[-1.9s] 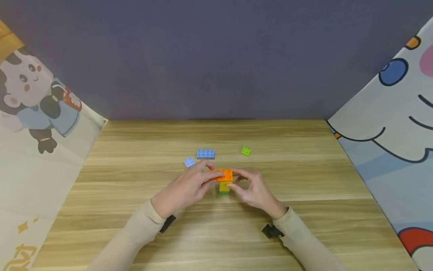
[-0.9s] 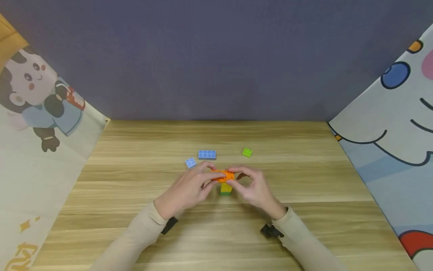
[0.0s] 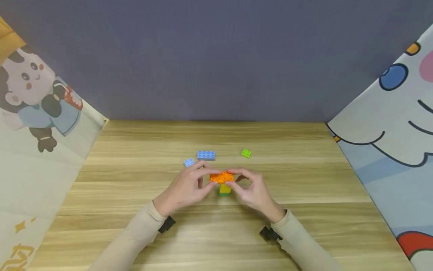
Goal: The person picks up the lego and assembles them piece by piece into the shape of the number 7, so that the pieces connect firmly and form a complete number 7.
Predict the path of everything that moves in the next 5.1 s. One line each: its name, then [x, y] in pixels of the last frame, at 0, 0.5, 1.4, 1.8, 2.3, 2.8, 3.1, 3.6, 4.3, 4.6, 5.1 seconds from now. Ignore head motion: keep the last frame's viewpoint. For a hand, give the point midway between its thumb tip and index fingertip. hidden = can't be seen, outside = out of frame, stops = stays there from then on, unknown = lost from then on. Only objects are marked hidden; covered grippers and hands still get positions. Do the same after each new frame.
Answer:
small lime green square brick: [246, 153] [246, 153] [246, 153] [246, 153] [246, 153] [246, 153] [243, 156] [235, 156] [227, 154] [224, 155] [216, 152]
left hand: [220, 181] [212, 166] [226, 157] [232, 156] [240, 156] [244, 156] [243, 159] [239, 159] [231, 156] [228, 157] [222, 151]

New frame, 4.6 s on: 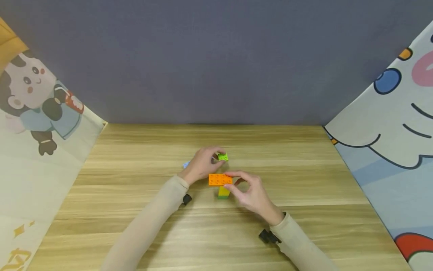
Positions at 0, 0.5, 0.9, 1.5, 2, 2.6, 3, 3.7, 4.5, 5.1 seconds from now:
small lime green square brick: [223, 157] [216, 154] [210, 157] [204, 165] [201, 176] [203, 179] stops
left hand: [227, 159] [221, 154] [216, 157] [209, 167] [207, 178] [210, 182] [212, 182] stops
right hand: [226, 182] [227, 182] [227, 182] [227, 182] [227, 182] [227, 182] [227, 182] [227, 182] [228, 167] [218, 159]

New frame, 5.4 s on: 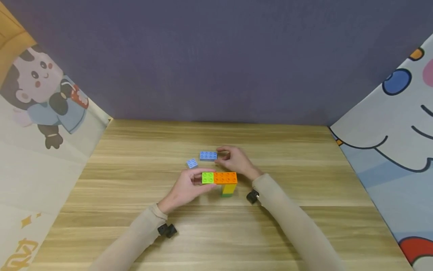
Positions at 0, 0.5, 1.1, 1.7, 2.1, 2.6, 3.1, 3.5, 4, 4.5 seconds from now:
long light blue brick: [208, 156] [208, 155] [211, 156] [214, 155] [216, 154] [218, 157] [217, 165] [215, 172] stops
right hand: [217, 157] [216, 157] [219, 157] [222, 156] [224, 156] [227, 159] [228, 168] [225, 175] [224, 177] [224, 179]

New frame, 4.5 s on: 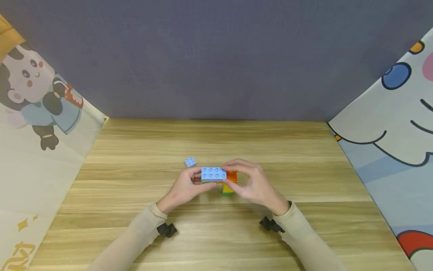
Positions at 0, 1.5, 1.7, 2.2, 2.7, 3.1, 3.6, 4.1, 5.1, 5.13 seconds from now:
left hand: [217, 180] [214, 172] [213, 173] [213, 172] [214, 173] [214, 173] [218, 174] [223, 175] stops
right hand: [223, 178] [224, 178] [224, 178] [224, 178] [224, 179] [224, 178] [224, 179] [226, 179] [232, 181] [232, 181]

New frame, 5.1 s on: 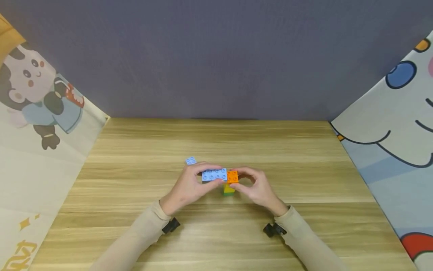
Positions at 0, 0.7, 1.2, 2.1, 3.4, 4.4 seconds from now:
left hand: [225, 178] [224, 178] [224, 178] [208, 178] [214, 178] [213, 180]
right hand: [232, 181] [233, 181] [233, 180] [233, 180] [220, 163] [193, 165]

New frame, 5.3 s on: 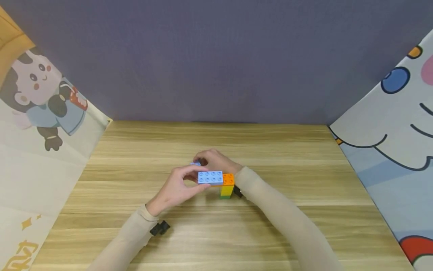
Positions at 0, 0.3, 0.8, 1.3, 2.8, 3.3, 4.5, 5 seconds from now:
small light blue square brick: [196, 164] [199, 163] [208, 163] [215, 164] [230, 162] [235, 163] [230, 172] [230, 176]
right hand: [195, 169] [199, 166] [209, 167] [215, 166] [231, 165] [236, 166] [232, 177] [230, 182]

